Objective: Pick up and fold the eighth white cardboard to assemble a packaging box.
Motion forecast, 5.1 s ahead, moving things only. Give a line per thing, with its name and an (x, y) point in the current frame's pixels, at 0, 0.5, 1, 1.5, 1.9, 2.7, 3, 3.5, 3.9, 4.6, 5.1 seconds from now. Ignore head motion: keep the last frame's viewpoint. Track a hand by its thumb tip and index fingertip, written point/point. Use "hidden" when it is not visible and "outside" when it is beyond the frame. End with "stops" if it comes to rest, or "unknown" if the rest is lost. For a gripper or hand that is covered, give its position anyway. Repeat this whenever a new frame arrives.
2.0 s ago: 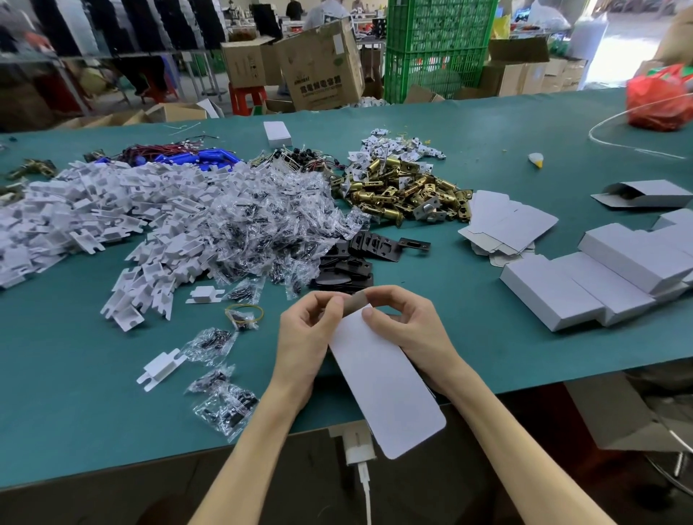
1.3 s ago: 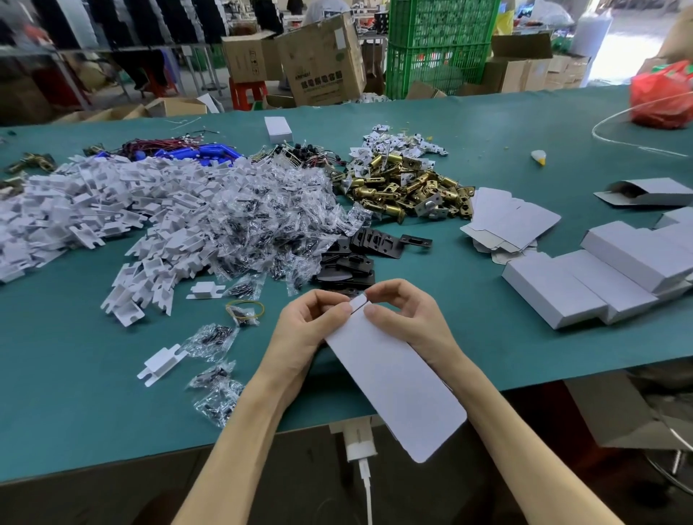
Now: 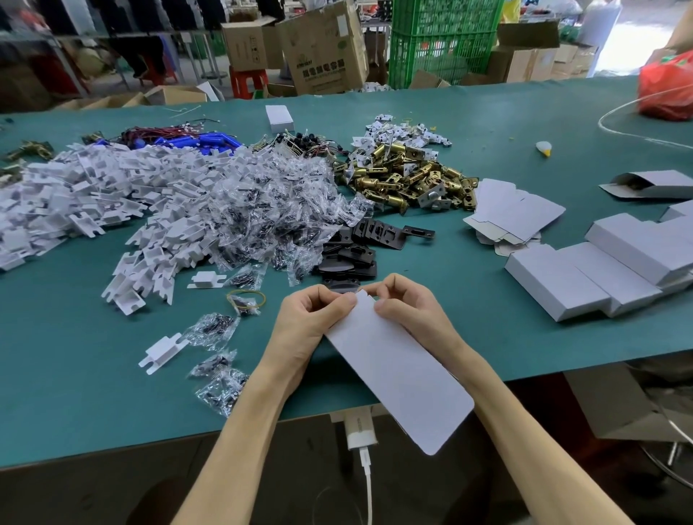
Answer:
white cardboard box: (394, 366) (393, 365) (392, 352) (388, 349) (385, 347) (391, 353) (393, 352) (386, 359) (386, 366) (388, 368) (393, 365)
left hand: (357, 298)/(343, 312) (360, 296)/(346, 310) (358, 299)/(359, 290) (353, 291)/(357, 284) (352, 293)/(353, 281) (343, 294)/(348, 296) (344, 291)/(347, 297) (338, 292)/(352, 293) (346, 299)/(354, 296) (350, 296)/(359, 295) (354, 304)/(361, 298)
right hand: (374, 304)/(388, 304) (372, 304)/(386, 309) (382, 294)/(375, 272) (383, 291)/(372, 277) (386, 288)/(376, 274) (384, 294)/(366, 277) (387, 292)/(369, 276) (389, 298)/(362, 295) (366, 302)/(360, 301) (356, 303)/(365, 306) (360, 296)/(367, 296)

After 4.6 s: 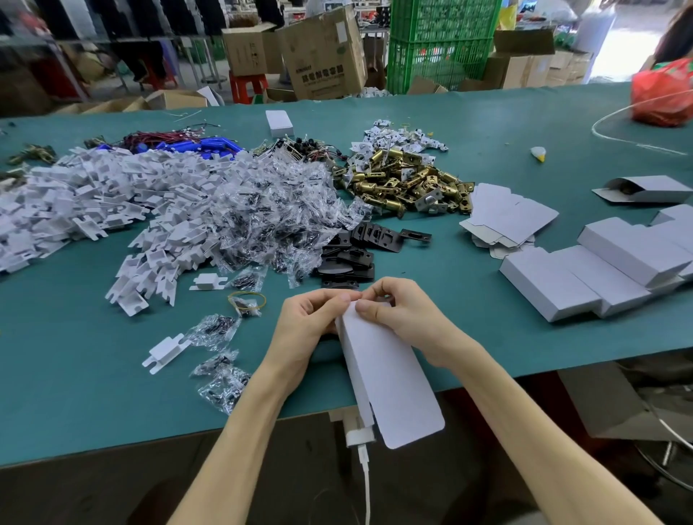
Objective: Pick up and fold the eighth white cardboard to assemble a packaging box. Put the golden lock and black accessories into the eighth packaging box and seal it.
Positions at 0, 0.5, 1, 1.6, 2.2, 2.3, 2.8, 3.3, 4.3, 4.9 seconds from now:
white cardboard box: (386, 367) (390, 364) (375, 361) (380, 365) (349, 322) (335, 306) (367, 264) (345, 265) (354, 270) (366, 277)
left hand: (348, 297)/(357, 296) (353, 305)/(359, 299) (347, 295)/(355, 294) (351, 301)/(359, 296) (325, 286)/(336, 293) (338, 297)/(341, 292) (335, 282)/(348, 279) (326, 282)/(334, 282) (338, 285)/(337, 278) (354, 300)/(346, 283)
right hand: (354, 304)/(363, 307) (359, 297)/(365, 297) (374, 294)/(373, 299) (376, 293)/(374, 300) (365, 312)/(364, 273) (360, 313)/(369, 281) (375, 298)/(384, 294) (371, 293)/(376, 292) (387, 223)/(374, 209) (408, 213)/(409, 205)

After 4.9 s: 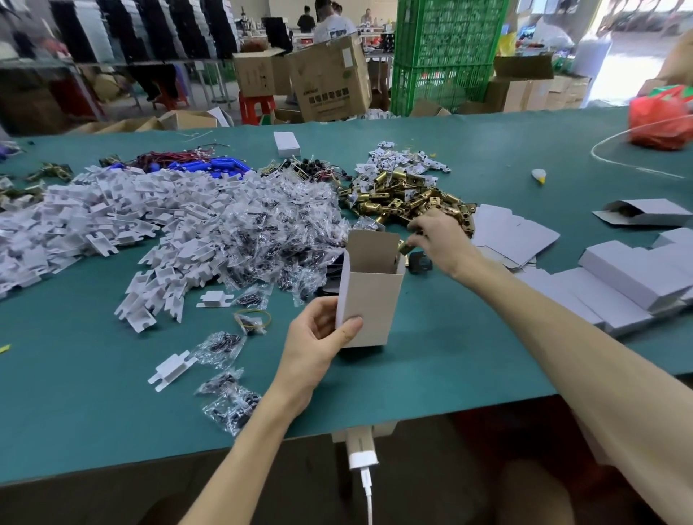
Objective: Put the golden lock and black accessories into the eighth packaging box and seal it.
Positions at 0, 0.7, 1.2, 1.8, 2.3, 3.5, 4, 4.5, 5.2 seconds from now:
white cardboard box: (370, 298) (363, 301) (362, 304) (362, 312) (363, 316) (358, 305) stops
golden lock latch: (408, 245) (381, 205) (363, 249) hidden hidden hidden hidden hidden hidden
white plastic insert: (215, 299) (215, 299) (215, 299) (215, 299) (215, 299) (215, 299) (201, 304) (235, 245) (363, 246)
right hand: (411, 234)/(412, 226) (386, 182)/(395, 185) (341, 268)/(363, 254) (358, 271)/(366, 267) (346, 275)/(366, 300) (363, 203)/(352, 196) (227, 304)/(214, 292) (237, 247)/(240, 240) (356, 255)/(359, 241)

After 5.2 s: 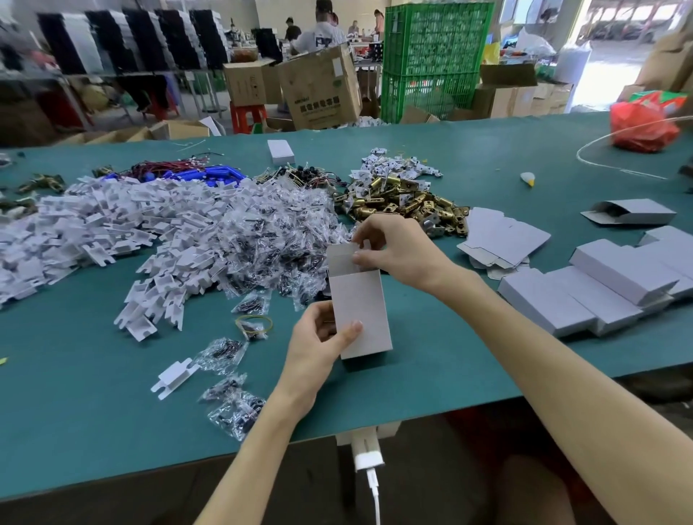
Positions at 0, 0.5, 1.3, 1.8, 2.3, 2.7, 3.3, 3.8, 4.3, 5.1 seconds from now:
white cardboard box: (360, 305) (360, 306) (360, 345) stops
black strike plate: (422, 264) (422, 264) (422, 264) (422, 264) (421, 257) (420, 253) (417, 285) (345, 253) (345, 281) hidden
left hand: (361, 323)/(345, 307) (360, 321)/(342, 295) (339, 309)/(342, 309) (341, 308)/(344, 306) (340, 306)/(342, 299) (343, 310)/(332, 299) (348, 310)/(332, 285) (348, 303)/(320, 265) (348, 305)/(323, 267) (350, 308)/(329, 275)
right hand: (355, 258)/(358, 244) (362, 256)/(368, 244) (368, 303)/(361, 310) (369, 303)/(360, 307) (400, 271)/(406, 254) (427, 260)/(424, 256) (421, 287)/(415, 278) (344, 254)/(349, 262) (346, 282)/(356, 283) (346, 297)/(373, 310)

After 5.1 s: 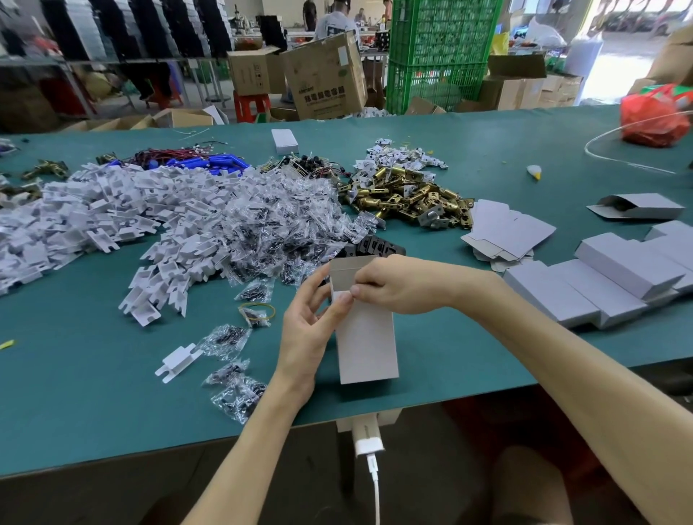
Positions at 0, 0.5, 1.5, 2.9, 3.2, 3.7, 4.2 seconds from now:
white cardboard box: (366, 331) (366, 332) (365, 346) (369, 302) (368, 298) (349, 290) (355, 292)
small clear bag of screws: hidden hidden hidden hidden (347, 253) (371, 216) (363, 250)
left hand: (353, 297)/(333, 264) (350, 294)/(333, 267) (354, 303)/(344, 277) (357, 326)/(342, 312) (362, 326)/(351, 308) (353, 313)/(340, 284) (355, 310)/(332, 265)
right hand: (350, 286)/(376, 299) (350, 308)/(372, 306) (351, 328)/(367, 320) (328, 266)/(322, 241) (350, 258)/(346, 252) (372, 211)/(372, 207) (360, 239)/(354, 232)

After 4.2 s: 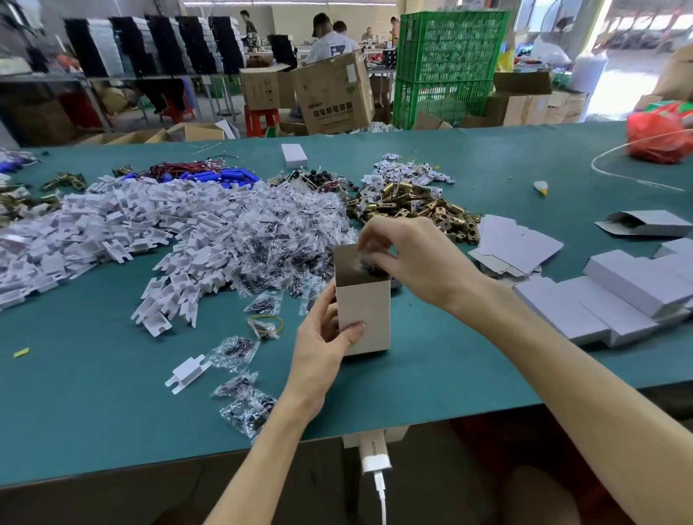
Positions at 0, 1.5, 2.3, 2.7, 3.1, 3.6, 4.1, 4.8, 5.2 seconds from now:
white cardboard box: (363, 306) (363, 322) (365, 352) (371, 367) (373, 371) (376, 369) (376, 371) (377, 375) (388, 365)
left hand: (363, 324)/(341, 279) (355, 309)/(347, 283) (347, 308)/(347, 302) (344, 299)/(345, 326) (345, 310)/(347, 316) (354, 319)/(351, 318) (357, 318)/(351, 322) (358, 318)/(343, 337) (366, 323)/(367, 320)
right hand: (369, 255)/(363, 247) (375, 292)/(366, 280) (376, 312)/(378, 307) (366, 321)/(368, 311) (369, 323)/(366, 315) (370, 324)/(368, 311) (369, 326)/(367, 310) (364, 334)/(378, 326) (381, 316)/(380, 310)

